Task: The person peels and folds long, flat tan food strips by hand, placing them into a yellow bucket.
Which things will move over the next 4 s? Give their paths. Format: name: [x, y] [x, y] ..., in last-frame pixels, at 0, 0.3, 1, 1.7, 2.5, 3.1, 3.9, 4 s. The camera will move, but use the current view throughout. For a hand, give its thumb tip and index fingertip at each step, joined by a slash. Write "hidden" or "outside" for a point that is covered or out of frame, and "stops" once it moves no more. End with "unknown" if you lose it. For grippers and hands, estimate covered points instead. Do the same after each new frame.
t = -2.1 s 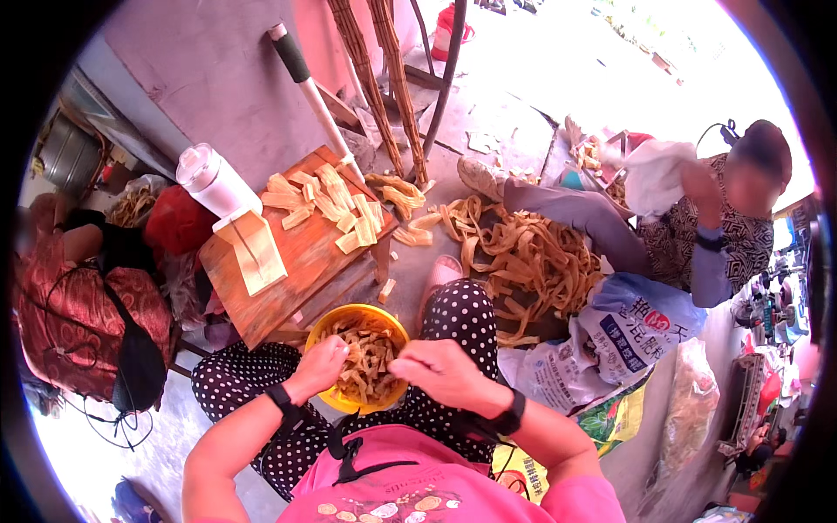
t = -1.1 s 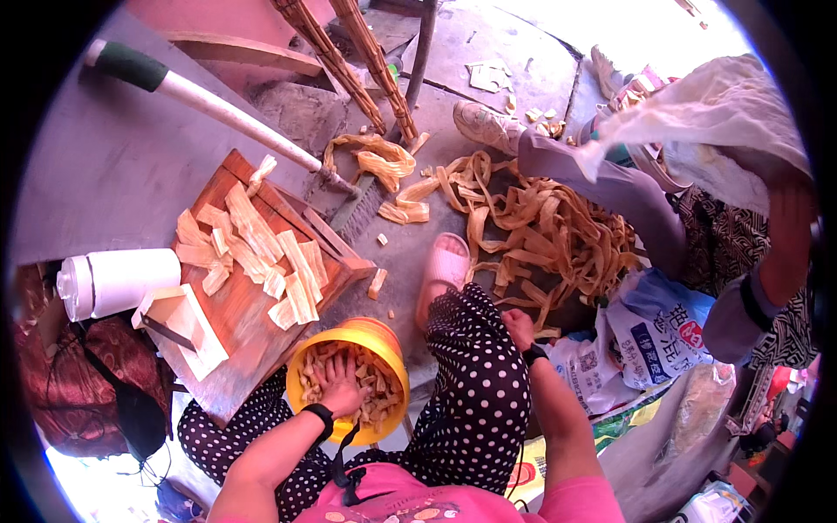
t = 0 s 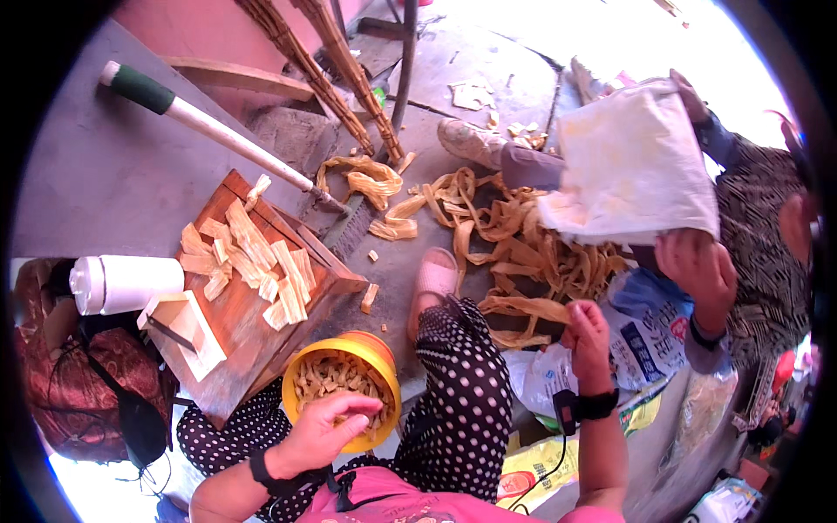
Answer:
long flat tan food strip: [530, 307] [552, 458] [256, 498] hidden outside outside [261, 418] [256, 421]
left hand: [365, 421]/[375, 405] [451, 490]/[454, 384] unknown
right hand: [577, 308]/[571, 311] [624, 454]/[599, 442] [552, 392]/[551, 382] unknown

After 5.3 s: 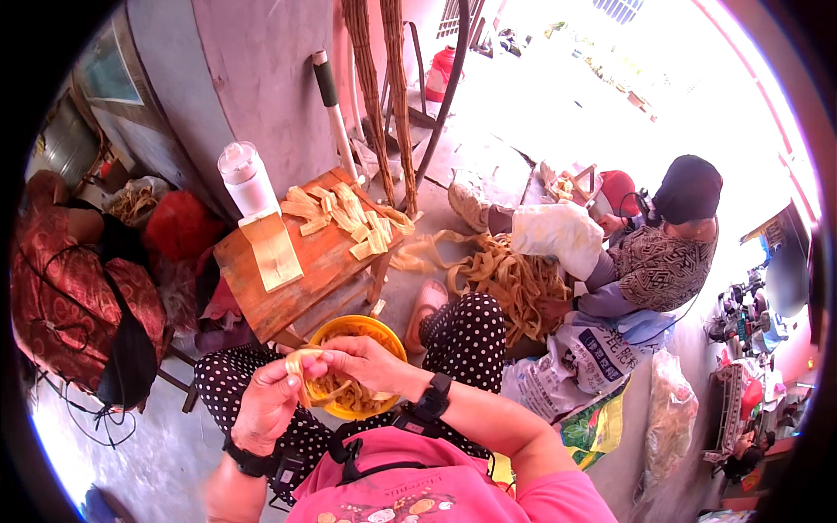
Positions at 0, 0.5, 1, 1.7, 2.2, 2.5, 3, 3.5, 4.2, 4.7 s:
long flat tan food strip: [309, 370] [319, 350] [328, 341] [346, 358] [346, 351] [350, 344] [353, 350] [332, 351] [316, 361] [323, 362]
left hand: [301, 375]/[312, 361] [327, 364]/[334, 351] [331, 360]/[332, 336] [325, 370]/[346, 369] [356, 376]/[354, 357] [360, 368]/[359, 351] [348, 344]/[344, 335] [316, 353]/[327, 341] [309, 369]/[313, 353] [315, 366]/[319, 359]
right hand: [322, 351]/[314, 359] [321, 343]/[318, 363] [343, 322]/[326, 319] [358, 366]/[359, 367] [358, 360]/[363, 355] [363, 341]/[374, 344] [366, 330]/[360, 351] [350, 348]/[353, 340] [340, 359]/[342, 356] [337, 364]/[347, 371]

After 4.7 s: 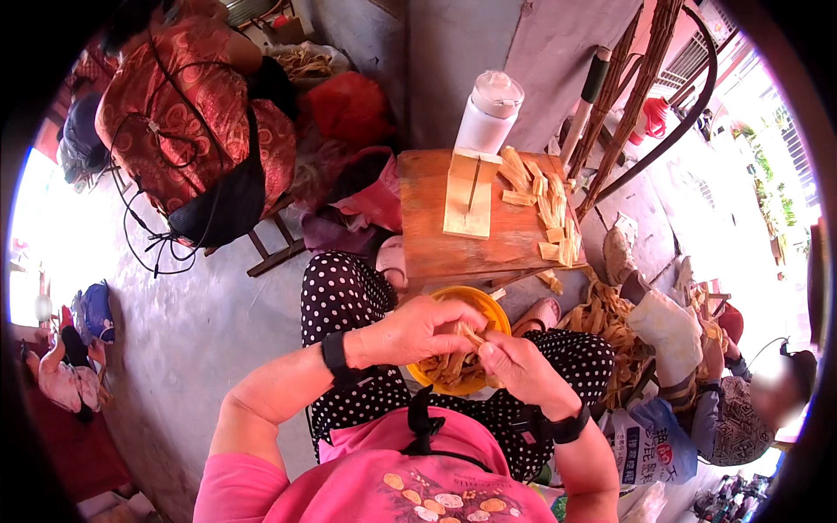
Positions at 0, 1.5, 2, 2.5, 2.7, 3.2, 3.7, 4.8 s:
long flat tan food strip: [471, 337] [523, 269] [531, 282] [499, 281] [496, 310] [509, 330] [512, 323] [601, 385]
left hand: [465, 338]/[469, 333] [461, 189]/[460, 189] [438, 186]/[442, 192] [448, 272]/[460, 281] [449, 290]/[453, 306] [466, 304]/[473, 322] [472, 303]/[471, 329] [455, 338]/[455, 345]
right hand: [484, 348]/[484, 357] [503, 205]/[502, 201] [525, 215]/[522, 216] [491, 287]/[485, 293] [484, 319]/[487, 303] [474, 335]/[489, 325] [475, 335]/[490, 323] [760, 413]/[762, 409]

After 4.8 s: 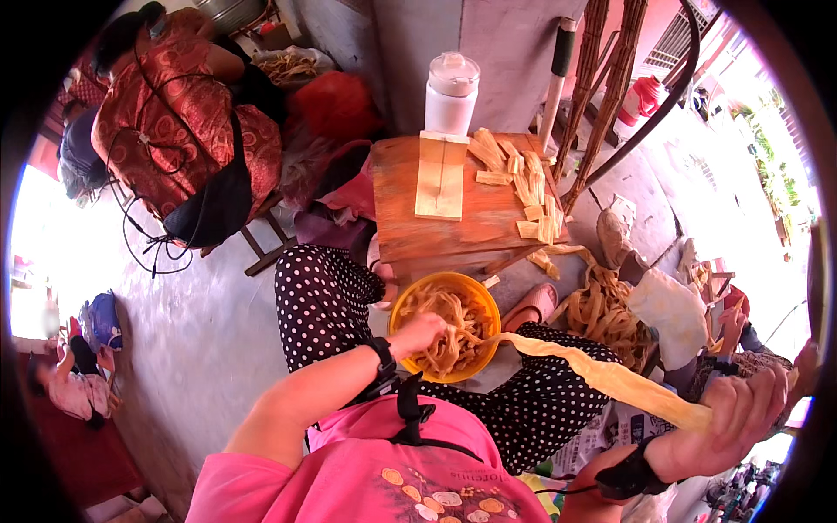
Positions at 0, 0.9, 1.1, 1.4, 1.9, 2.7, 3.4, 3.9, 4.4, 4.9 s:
long flat tan food strip: [582, 365] [470, 313] [470, 311] [487, 336] [477, 321] [468, 285] [465, 297] [462, 307] stops
left hand: [444, 325]/[444, 332] [434, 280]/[434, 278] [410, 287]/[421, 273] [466, 335]/[485, 334] [461, 316]/[478, 307] [460, 295]/[469, 283] [459, 299]/[457, 294] [462, 299]/[472, 285] [451, 295]/[456, 306] [433, 299]/[440, 304]
right hand: [768, 396]/[769, 391] [476, 339]/[476, 343] [500, 336]/[500, 337] [506, 333]/[497, 335] [493, 301]/[472, 329] [483, 297]/[479, 284] [477, 297]/[483, 297] [479, 305]/[485, 307] [473, 310]/[478, 315] [479, 309]/[479, 322]

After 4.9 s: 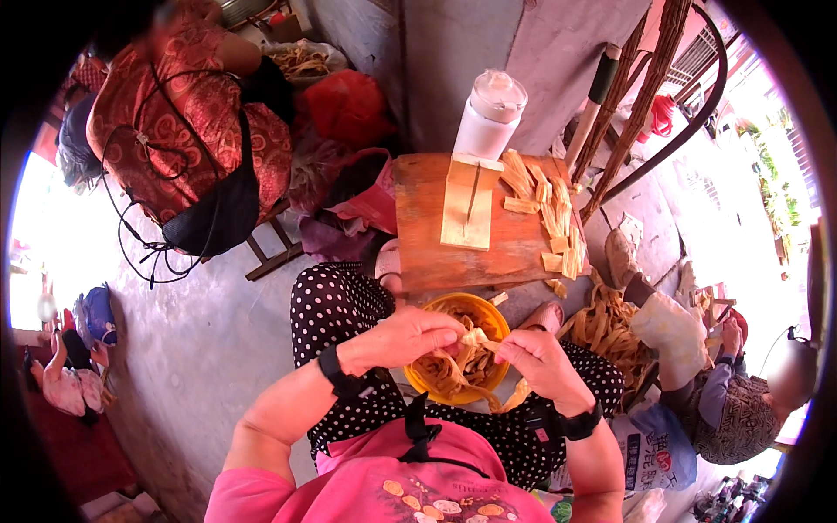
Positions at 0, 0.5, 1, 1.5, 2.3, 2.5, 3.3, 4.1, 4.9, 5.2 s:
long flat tan food strip: [487, 345] [493, 342] [526, 278] [519, 307] [514, 404] [512, 408] [498, 374] [510, 350] [494, 319] [501, 329]
left hand: [457, 337]/[462, 340] [465, 308]/[472, 312] [454, 190]/[454, 194] [469, 232]/[473, 238] [446, 313]/[450, 330] [456, 340]/[449, 346] [478, 358]/[493, 341] [497, 369]/[518, 355] [484, 328]/[496, 318] [495, 339]/[503, 331]
right hand: [501, 348]/[500, 359] [495, 323]/[493, 338] [500, 210]/[499, 208] [501, 243]/[498, 252] [515, 332]/[507, 343] [524, 337]/[519, 346] [526, 380]/[519, 378] [507, 344]/[488, 364] [507, 328]/[503, 323] [501, 331]/[504, 332]

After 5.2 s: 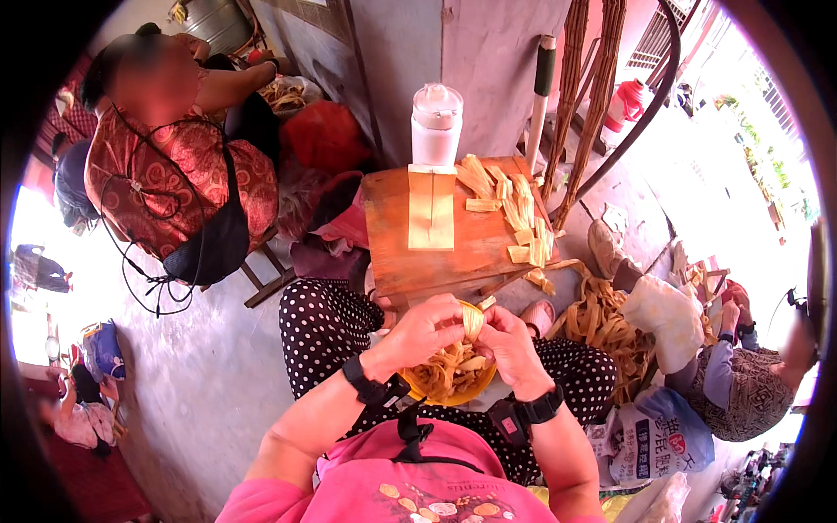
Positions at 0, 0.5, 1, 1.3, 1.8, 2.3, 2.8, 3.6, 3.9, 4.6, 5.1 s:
long flat tan food strip: [472, 323] [469, 321] [463, 325] [459, 321] [457, 320] [473, 287] [496, 277] [458, 280] [491, 374] [481, 359] [466, 341]
left hand: [465, 332]/[472, 324] [454, 325]/[455, 318] [428, 319]/[429, 312] [435, 313]/[438, 318] [447, 321]/[458, 306] [420, 237]/[425, 237] [418, 197]/[422, 200] [439, 298]/[448, 291] [445, 339]/[448, 332] [457, 356]/[473, 335] [462, 348]/[479, 341]
right hand: [474, 325]/[478, 327] [475, 326]/[480, 318] [488, 331]/[490, 327] [477, 324]/[482, 317] [471, 322]/[474, 322] [465, 256]/[466, 255] [474, 211]/[474, 216] [460, 293]/[457, 307] [487, 319]/[486, 332] [504, 354]/[501, 357] [489, 332]/[483, 351]

